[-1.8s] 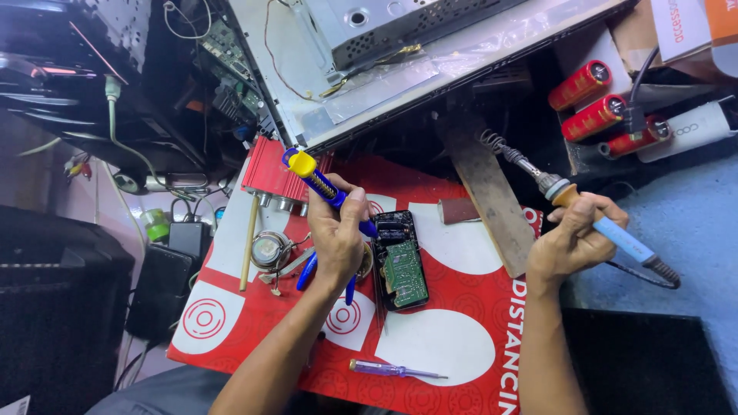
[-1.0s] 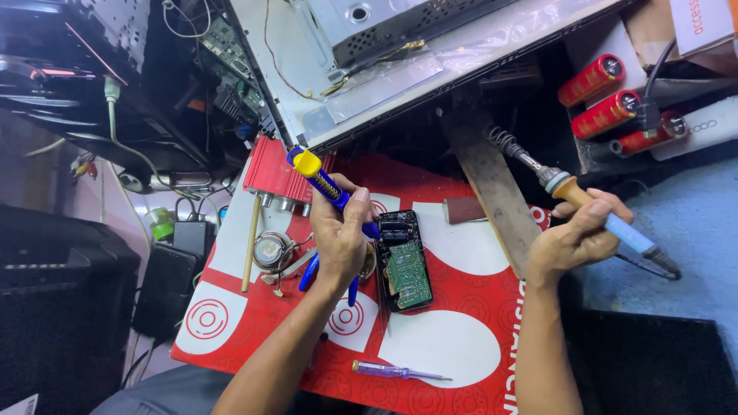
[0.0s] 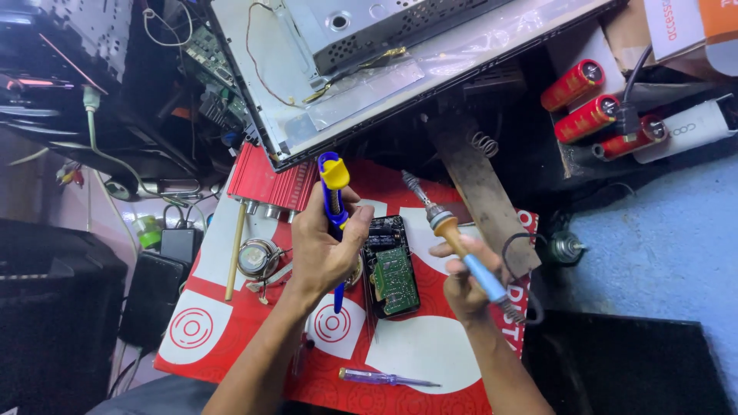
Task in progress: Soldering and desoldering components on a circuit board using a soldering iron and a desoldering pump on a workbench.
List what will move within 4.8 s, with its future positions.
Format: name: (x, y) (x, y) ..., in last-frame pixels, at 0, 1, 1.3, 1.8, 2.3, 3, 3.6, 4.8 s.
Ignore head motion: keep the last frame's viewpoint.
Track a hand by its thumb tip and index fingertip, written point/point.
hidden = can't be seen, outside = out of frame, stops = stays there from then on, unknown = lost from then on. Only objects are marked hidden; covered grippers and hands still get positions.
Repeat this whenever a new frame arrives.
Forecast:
soldering iron with blue and orange handle: (450, 232) (412, 241) (424, 244) (443, 251) (460, 211) (469, 213) (462, 213) (447, 212)
blue and yellow desoldering pump: (336, 207) (326, 259) (338, 268) (375, 275) (377, 212) (378, 217) (367, 215) (358, 218)
small green circuit board: (394, 280) (390, 281) (399, 282) (415, 284) (427, 242) (425, 241) (419, 231) (413, 227)
left hand: (369, 210)/(356, 199) (337, 284)/(324, 285) (347, 291)/(339, 287) (391, 295)/(388, 288) (403, 245)/(401, 244) (408, 240)/(415, 226) (392, 225)/(402, 212) (393, 217)/(396, 211)
right hand: (447, 267)/(462, 237) (368, 293)/(400, 259) (383, 287)/(414, 260) (390, 296)/(430, 274) (389, 256)/(451, 230) (380, 285)/(459, 241) (384, 264)/(448, 238) (391, 250)/(435, 238)

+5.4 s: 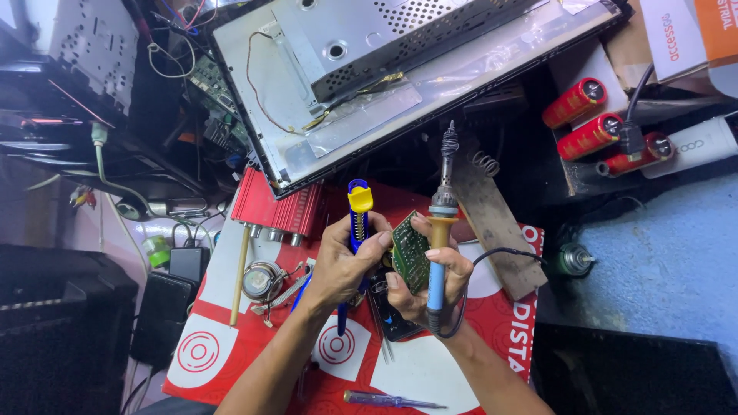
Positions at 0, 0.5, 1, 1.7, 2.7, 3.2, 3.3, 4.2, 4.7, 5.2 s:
right hand: (389, 272)/(429, 260) (391, 274)/(433, 262) (382, 267)/(427, 262) (398, 270)/(427, 253) (403, 272)/(429, 256) (395, 267)/(440, 260) (394, 268)/(439, 261) (397, 269)/(440, 252) stops

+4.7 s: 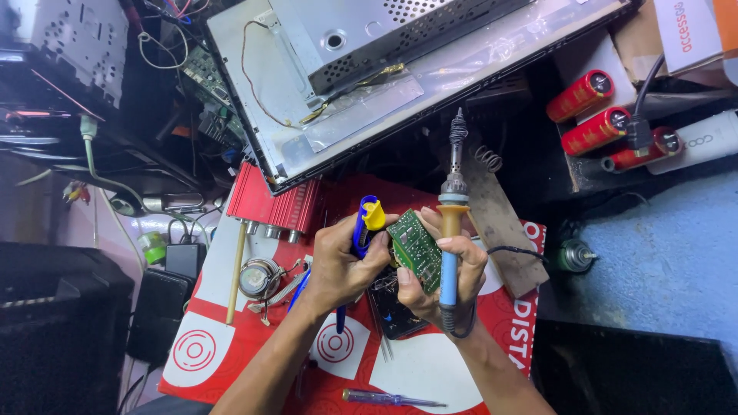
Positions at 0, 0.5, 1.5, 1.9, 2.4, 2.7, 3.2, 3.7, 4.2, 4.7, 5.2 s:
soldering iron with blue and orange handle: (452, 222) (452, 221) (454, 228) (447, 232) (465, 227) (464, 221) (464, 219) (460, 218) (480, 239) (473, 234) (458, 233)
blue and yellow desoldering pump: (360, 237) (361, 235) (357, 230) (354, 228) (362, 239) (372, 244) (375, 250) (380, 250) (372, 237) (385, 288) (380, 319)
small green circuit board: (415, 249) (417, 248) (416, 245) (410, 245) (422, 243) (421, 244) (421, 250) (415, 252) (433, 253) (430, 248) (422, 247)
left hand: (384, 238)/(395, 221) (388, 238)/(397, 222) (390, 229)/(397, 219) (386, 226)/(393, 219) (408, 258)/(400, 219) (414, 294)/(403, 222) (419, 293)/(396, 226) (418, 295)/(390, 230) (391, 226)/(385, 210) (413, 269)/(415, 244) (412, 289)/(396, 293)
right hand: (397, 266)/(440, 247) (400, 267)/(442, 247) (396, 270)/(442, 254) (392, 267)/(435, 258) (403, 275)/(451, 254) (410, 287)/(452, 248) (446, 293)/(458, 246) (439, 277)/(454, 242) (443, 293)/(469, 267) (435, 288)/(463, 262) (416, 283)/(445, 259)

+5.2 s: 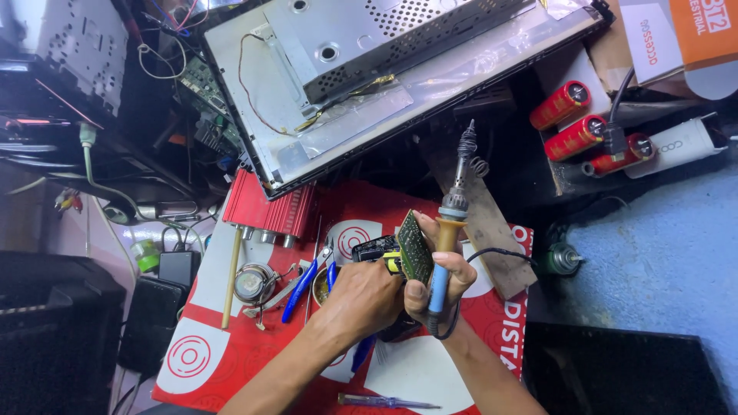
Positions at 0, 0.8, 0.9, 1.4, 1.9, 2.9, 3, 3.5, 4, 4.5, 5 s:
soldering iron with blue and orange handle: (447, 234) (451, 230) (452, 230) (435, 227) (427, 228) (418, 239) stops
blue and yellow desoldering pump: (374, 323) (380, 318) (380, 318) (380, 318) (380, 318) (380, 318) (380, 318) (380, 318) (385, 322) (392, 323) (401, 320)
small green circuit board: (414, 248) (419, 243) (418, 243) (403, 241) (396, 243) (389, 254) stops
black plastic adapter case: (390, 288) (390, 288) (390, 288) (390, 288) (390, 288) (390, 288) (390, 288) (390, 288) (379, 303) (378, 290) (378, 272)
left hand: (405, 291)/(389, 295) (327, 229)/(316, 237) (318, 224)/(303, 236) (343, 251)/(347, 246) (345, 239)/(345, 235) (292, 329)/(289, 321) (301, 324)/(299, 316) (359, 324)/(351, 332) (366, 329)/(366, 320) (365, 334)/(369, 315) (368, 336)/(371, 325)
right hand: (408, 283)/(436, 259) (413, 274)/(438, 255) (413, 276)/(438, 255) (400, 271)/(423, 252) (393, 272)/(417, 254) (389, 281)/(409, 263) (391, 279)/(410, 262) (388, 276)/(408, 257) stops

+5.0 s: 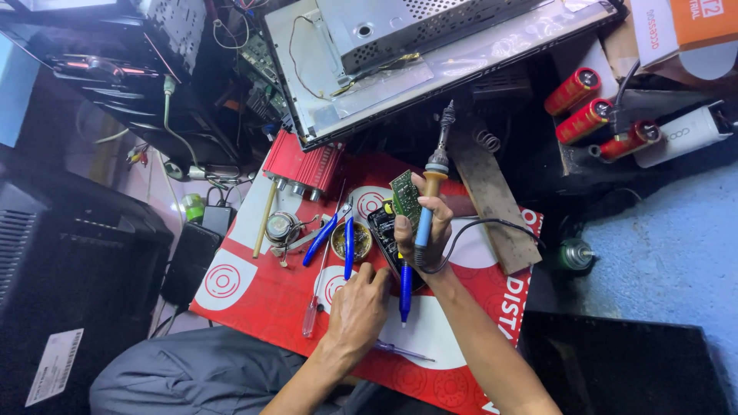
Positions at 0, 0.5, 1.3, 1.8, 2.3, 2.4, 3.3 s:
soldering iron with blue and orange handle: (432, 184) (434, 182) (435, 185) (446, 184) (448, 184) (448, 182) (452, 176)
small green circuit board: (405, 198) (407, 196) (409, 197) (418, 195) (419, 191) (418, 190) (424, 181)
metal tweezers: hidden hidden (376, 258) (366, 197) (358, 142) (358, 156) (373, 232)
left hand: (380, 287)/(383, 278) (387, 288)/(397, 273) (369, 283)/(370, 268) (362, 214)/(366, 207) (379, 150)/(365, 132) (378, 162)/(368, 149) (410, 210)/(402, 206)
right hand: (401, 216)/(421, 204) (404, 212)/(422, 200) (403, 213)/(424, 202) (410, 217)/(432, 204) (399, 216)/(435, 202) (397, 213)/(435, 201) (400, 214)/(440, 197)

